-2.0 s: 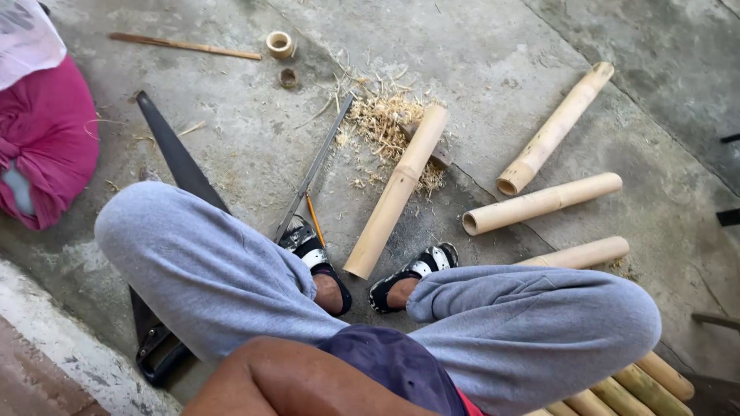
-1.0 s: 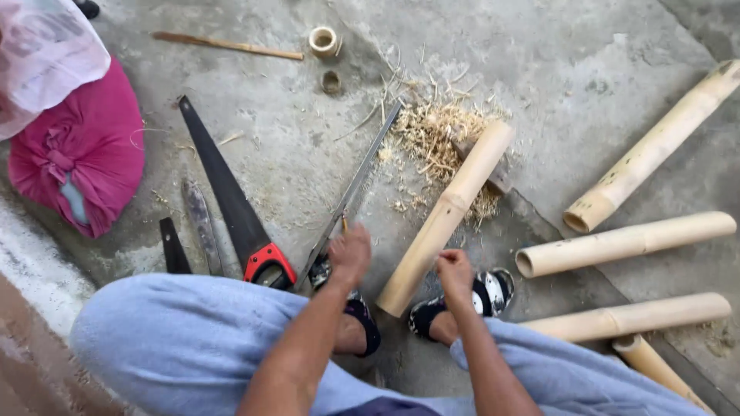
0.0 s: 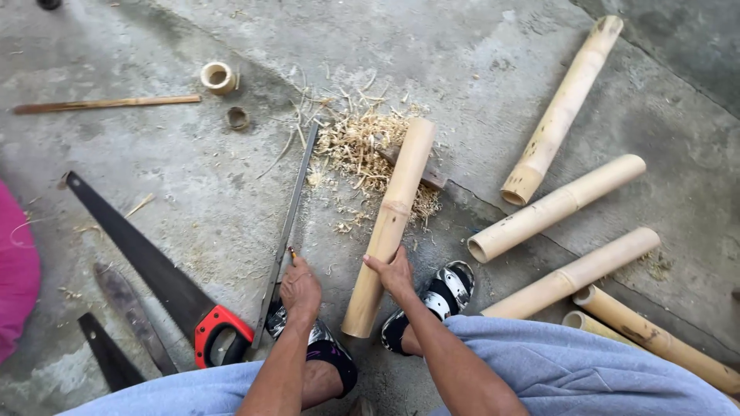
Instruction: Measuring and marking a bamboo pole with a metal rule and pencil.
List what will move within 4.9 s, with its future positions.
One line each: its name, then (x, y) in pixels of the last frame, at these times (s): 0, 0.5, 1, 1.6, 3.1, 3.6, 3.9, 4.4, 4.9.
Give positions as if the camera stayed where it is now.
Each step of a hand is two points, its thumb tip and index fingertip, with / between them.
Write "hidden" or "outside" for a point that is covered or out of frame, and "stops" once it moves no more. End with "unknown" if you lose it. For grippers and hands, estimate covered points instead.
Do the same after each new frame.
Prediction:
pale bamboo tube: (390, 226) (389, 226) (395, 222) (395, 215) (393, 205) stops
yellow pencil: (293, 257) (282, 235) (261, 281) (318, 249) (367, 283) (366, 284) (367, 283) (366, 284) (359, 287)
long metal rule: (288, 225) (288, 225) (297, 223) (314, 199) (409, 201) stops
left hand: (305, 267)/(301, 267) (304, 249)/(299, 250) (288, 287)/(272, 289) (342, 260)/(340, 272) (379, 303)/(370, 289) (380, 304)/(371, 288) (380, 304)/(371, 288) (379, 304)/(370, 288) (379, 309)/(369, 299)
right hand: (365, 259)/(392, 249) (371, 254)/(401, 244) (394, 256)/(411, 254) (394, 248)/(416, 241) (391, 244)/(396, 231) (391, 245)/(404, 227) stops

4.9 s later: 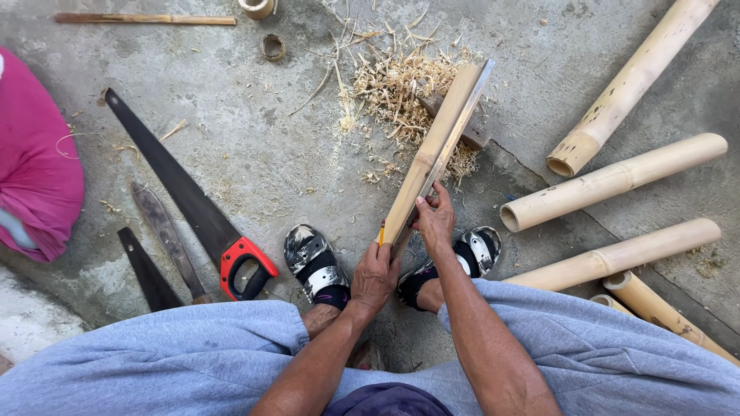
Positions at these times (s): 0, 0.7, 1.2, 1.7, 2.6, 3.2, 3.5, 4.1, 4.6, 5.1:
yellow pencil: (380, 236) (371, 254) (335, 233) (369, 259) (372, 259) (372, 260) (371, 260) (365, 241) (354, 207) (399, 181)
long metal rule: (445, 157) (439, 162) (436, 163) (439, 163) (437, 165) (437, 166) (437, 164) (435, 169) stops
left hand: (399, 260)/(389, 248) (388, 275)/(378, 270) (359, 246)/(356, 250) (385, 284)/(376, 276) (384, 284)/(377, 279) (383, 284)/(376, 278) (383, 283)/(376, 278) (373, 263)/(372, 256) (360, 192)/(353, 206) (401, 183)/(397, 182)

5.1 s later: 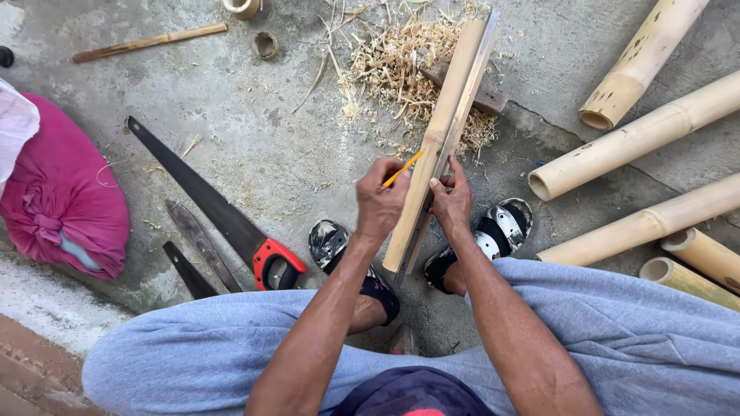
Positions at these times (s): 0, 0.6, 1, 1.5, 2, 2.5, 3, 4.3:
yellow pencil: (401, 170) (444, 116) (470, 44) (465, 56) (427, 163) (400, 244) hidden (449, 110)
long metal rule: (445, 147) (447, 143) (445, 148) (442, 149) (444, 150) (445, 155) (443, 162) (444, 151)
left hand: (404, 171)/(400, 170) (445, 117)/(444, 118) (470, 45)/(467, 54) (467, 52)/(466, 58) (432, 163)/(427, 168) (405, 244)/(400, 243) (399, 274)/(391, 273) (454, 106)/(451, 110)

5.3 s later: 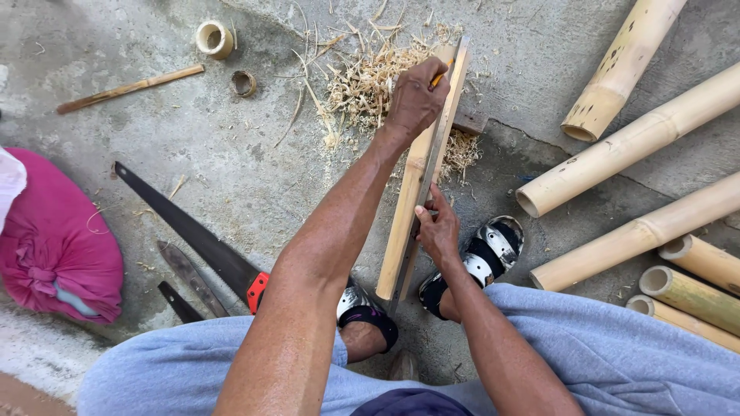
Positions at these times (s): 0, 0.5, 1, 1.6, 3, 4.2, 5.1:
pale bamboo tube: (416, 171) (416, 182) (406, 211) (423, 212) hidden outside outside
yellow pencil: (438, 79) (395, 249) (353, 294) (327, 282) hidden hidden hidden
long metal rule: (427, 171) (425, 176) (426, 199) (324, 209) (371, 207) (359, 243) (352, 202)
left hand: (440, 78)/(441, 81) (399, 254)/(395, 251) (369, 306)/(369, 296) (342, 275)/(341, 280) (371, 271)/(368, 273) (361, 267)/(355, 261) (349, 230)/(346, 231)
right hand: (419, 208)/(433, 181) (417, 210)/(429, 180) (411, 229)/(422, 207) (399, 248)/(443, 230) unknown

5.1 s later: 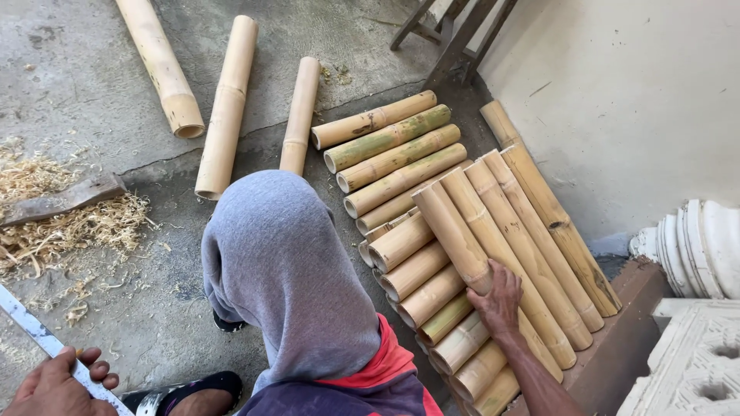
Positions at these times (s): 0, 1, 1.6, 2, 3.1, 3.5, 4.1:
pale bamboo tube: (472, 266) (489, 290) stops
long metal rule: (35, 330) (40, 349) (37, 331) (28, 327) outside hidden hidden
left hand: (60, 354)/(61, 358) (53, 356)/(69, 358) (67, 362)/(85, 359) (67, 371)/(69, 370) (29, 400)/(34, 404) (143, 377)/(137, 386) outside
right hand: (467, 294)/(490, 259) (359, 299)/(358, 290) (354, 296)/(351, 287) (349, 296)/(345, 291) (342, 286)/(334, 292) (331, 295)/(326, 284) (349, 287)/(338, 281)

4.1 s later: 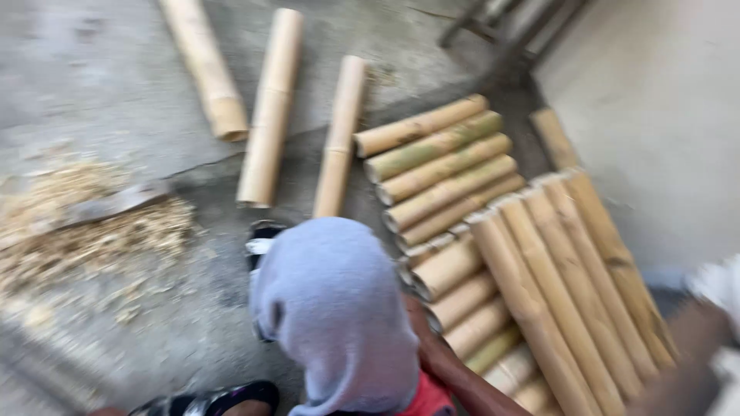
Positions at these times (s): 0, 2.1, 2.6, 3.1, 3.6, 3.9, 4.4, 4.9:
yellow pencil: hidden outside (114, 166) (123, 301) (127, 374) outside outside (76, 405)
long metal rule: hidden outside (43, 386) (43, 386) (43, 386) (16, 387) (3, 382) outside
pale bamboo tube: (271, 109) (289, 91) (183, 59) (103, 227) (170, 280) (162, 267) (152, 263) (168, 257)
left hand: (131, 400)/(127, 409) (64, 409)/(68, 414) (243, 204)/(168, 176) (223, 320)/(189, 295) (173, 349)/(160, 356) (128, 411)/outside outside (137, 372)/(134, 383)
right hand: (384, 298)/(372, 289) (291, 145)/(289, 148) (174, 152)/(188, 79) (18, 164)/(23, 98) (180, 303)/(199, 268) (175, 291)/(200, 257) (175, 289)/(195, 262) (190, 263)/(215, 235)

